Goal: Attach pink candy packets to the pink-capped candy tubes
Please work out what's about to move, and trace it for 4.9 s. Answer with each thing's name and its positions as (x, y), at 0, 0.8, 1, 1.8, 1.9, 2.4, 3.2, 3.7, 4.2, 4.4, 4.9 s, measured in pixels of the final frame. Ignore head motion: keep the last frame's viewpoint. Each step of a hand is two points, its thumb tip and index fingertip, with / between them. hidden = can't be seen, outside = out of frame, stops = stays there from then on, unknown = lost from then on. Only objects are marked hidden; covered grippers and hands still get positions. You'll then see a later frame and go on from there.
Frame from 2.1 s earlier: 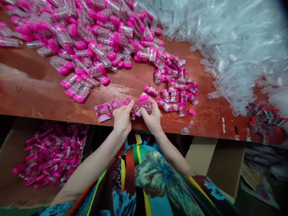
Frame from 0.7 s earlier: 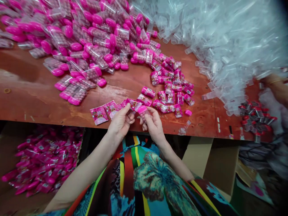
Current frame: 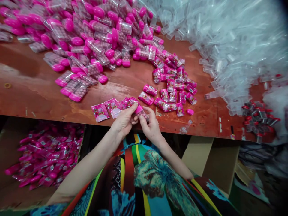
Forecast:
pink-capped candy tube: (142, 113) (142, 112) (141, 112) (141, 115) (140, 115) (142, 114) (140, 114) (139, 111) (139, 110) (138, 111) (138, 107)
left hand: (140, 103)/(139, 113) (133, 99)/(142, 110) (138, 104)/(141, 112) (136, 103)/(134, 108) (135, 102)/(131, 106) (137, 104)/(136, 113) (141, 110)/(139, 117) (140, 109)/(139, 118) (143, 111)/(140, 118) (142, 114)/(139, 123) (141, 108)/(137, 118)
right hand: (141, 117)/(142, 108) (143, 113)/(143, 101) (141, 116)/(143, 103) (141, 118)/(140, 107) (141, 119)/(140, 109) (144, 115)/(142, 107) (137, 119)/(139, 107) (140, 115)/(139, 107) (140, 117)/(141, 106) stops

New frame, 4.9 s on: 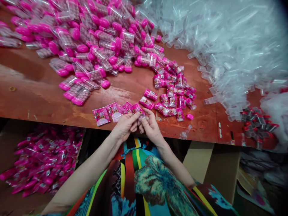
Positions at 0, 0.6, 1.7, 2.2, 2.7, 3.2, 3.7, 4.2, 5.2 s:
pink-capped candy tube: (139, 111) (155, 88) (155, 88) (155, 88) (153, 87) (158, 86) (143, 93) (140, 101) (139, 107)
pink printed candy packet: (138, 110) (155, 88) (155, 88) (155, 88) (153, 87) (158, 86) (142, 94) (139, 102) (138, 108)
pink printed candy packet: (129, 108) (129, 108) (128, 107) (125, 105) (128, 105) hidden hidden hidden (128, 102)
left hand: (143, 112)/(138, 122) (133, 115)/(135, 120) (122, 110)/(124, 114) (124, 108)/(124, 107) (128, 106)/(127, 108) (147, 90)/(143, 91) (149, 97)/(149, 97) (147, 103)/(148, 104) (142, 106)/(146, 110)
right hand: (142, 118)/(142, 110) (160, 103)/(165, 93) (134, 109)/(136, 107) (132, 109)/(133, 111) (149, 96)/(147, 94) (154, 89)/(156, 82) (150, 90)/(147, 83) (146, 99)/(144, 98) (143, 110)/(139, 104)

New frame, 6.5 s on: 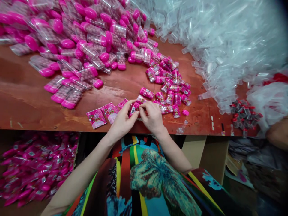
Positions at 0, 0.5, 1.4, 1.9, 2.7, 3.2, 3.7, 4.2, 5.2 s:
pink-capped candy tube: (135, 110) (136, 110) (134, 111) (135, 115) (136, 114) (135, 118) (134, 118) (132, 115) (131, 116)
pink printed candy packet: (135, 110) (136, 110) (133, 112) (135, 115) (135, 115) (135, 119) (134, 118) (131, 115) (130, 116)
left hand: (140, 112)/(138, 101) (140, 110)/(139, 103) (140, 113)/(137, 105) (142, 114)/(138, 108) (143, 118)/(145, 112) (140, 112)/(141, 113) (137, 109)/(140, 114) (138, 116)/(137, 111) (133, 114)/(133, 111)
right hand: (140, 108)/(139, 110) (142, 107)/(139, 104) (142, 109)/(140, 110) (142, 110)/(141, 112) (144, 111)/(143, 112) (140, 118)/(136, 110) (142, 117)/(137, 112) (138, 117)/(139, 115) (144, 111)/(142, 111)

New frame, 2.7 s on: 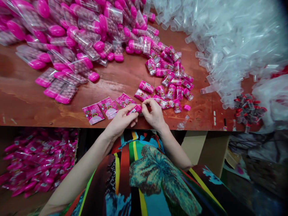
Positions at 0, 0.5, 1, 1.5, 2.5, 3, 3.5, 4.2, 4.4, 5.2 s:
pink-capped candy tube: (135, 110) (134, 114) (133, 114) (130, 111) (129, 111) (130, 110) (131, 110) (133, 109) (134, 109) (136, 112)
left hand: (142, 114)/(144, 107) (139, 108)/(140, 109) (135, 103)/(139, 109) (136, 111)/(135, 106) (131, 109)/(132, 106) (133, 111)/(133, 105) (133, 107)/(131, 106) (138, 109)/(134, 107) (137, 108)/(134, 109) (140, 109)/(135, 112)
right hand: (144, 106)/(142, 107) (139, 113)/(135, 106) (141, 112)/(135, 108) (137, 112)/(138, 110) (143, 106)/(141, 106) (136, 111)/(134, 105) (137, 108)/(135, 105) (141, 108)/(140, 105) (138, 111)/(139, 106) (134, 116)/(138, 111)

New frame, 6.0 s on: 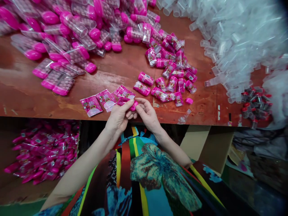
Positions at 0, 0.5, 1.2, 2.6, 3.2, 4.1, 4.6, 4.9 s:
pink printed candy packet: (125, 94) (125, 94) (122, 95) (118, 95) (111, 86) (76, 87) (102, 78) (116, 85)
pink-capped candy tube: (88, 66) (88, 66) (88, 66) (88, 66) (88, 66) (92, 71) (116, 76) (128, 80)
left hand: (136, 99)/(131, 109) (132, 94)/(134, 102) (109, 105)/(111, 105) (119, 94)/(120, 98) (110, 86)/(108, 97) (69, 85)/(69, 94) (94, 75)/(99, 79) (110, 83)/(112, 86)
right hand: (137, 107)/(136, 101) (138, 103)/(136, 101) (129, 98)/(128, 93) (124, 96)/(122, 90) (110, 86)/(117, 92) (88, 73)/(84, 67) (110, 80)/(112, 60) (121, 75)/(121, 74)

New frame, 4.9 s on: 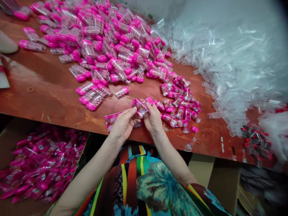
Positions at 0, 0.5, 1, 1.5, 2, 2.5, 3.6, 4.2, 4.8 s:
pink printed candy packet: (139, 108) (138, 108) (138, 109) (142, 110) (139, 110) (136, 111) (143, 116) hidden hidden
pink-capped candy tube: (148, 104) (149, 115) (149, 118) (148, 117) (147, 118) (145, 118) (145, 118) hidden hidden
left hand: (138, 108)/(138, 109) (136, 106)/(138, 110) (138, 107)/(137, 112) (143, 109)/(143, 114) (149, 115)/(145, 121) (147, 115)/(144, 122) (150, 120)/(146, 128) (124, 104)/(123, 103) (139, 128)/(141, 123)
right hand: (147, 102)/(145, 100) (149, 114)/(148, 107) (149, 116)/(148, 109) (147, 118)/(148, 109) (148, 120)/(148, 110) (148, 122)/(146, 113) (146, 123)/(146, 114) (168, 105)/(175, 97) (123, 96)/(122, 92)

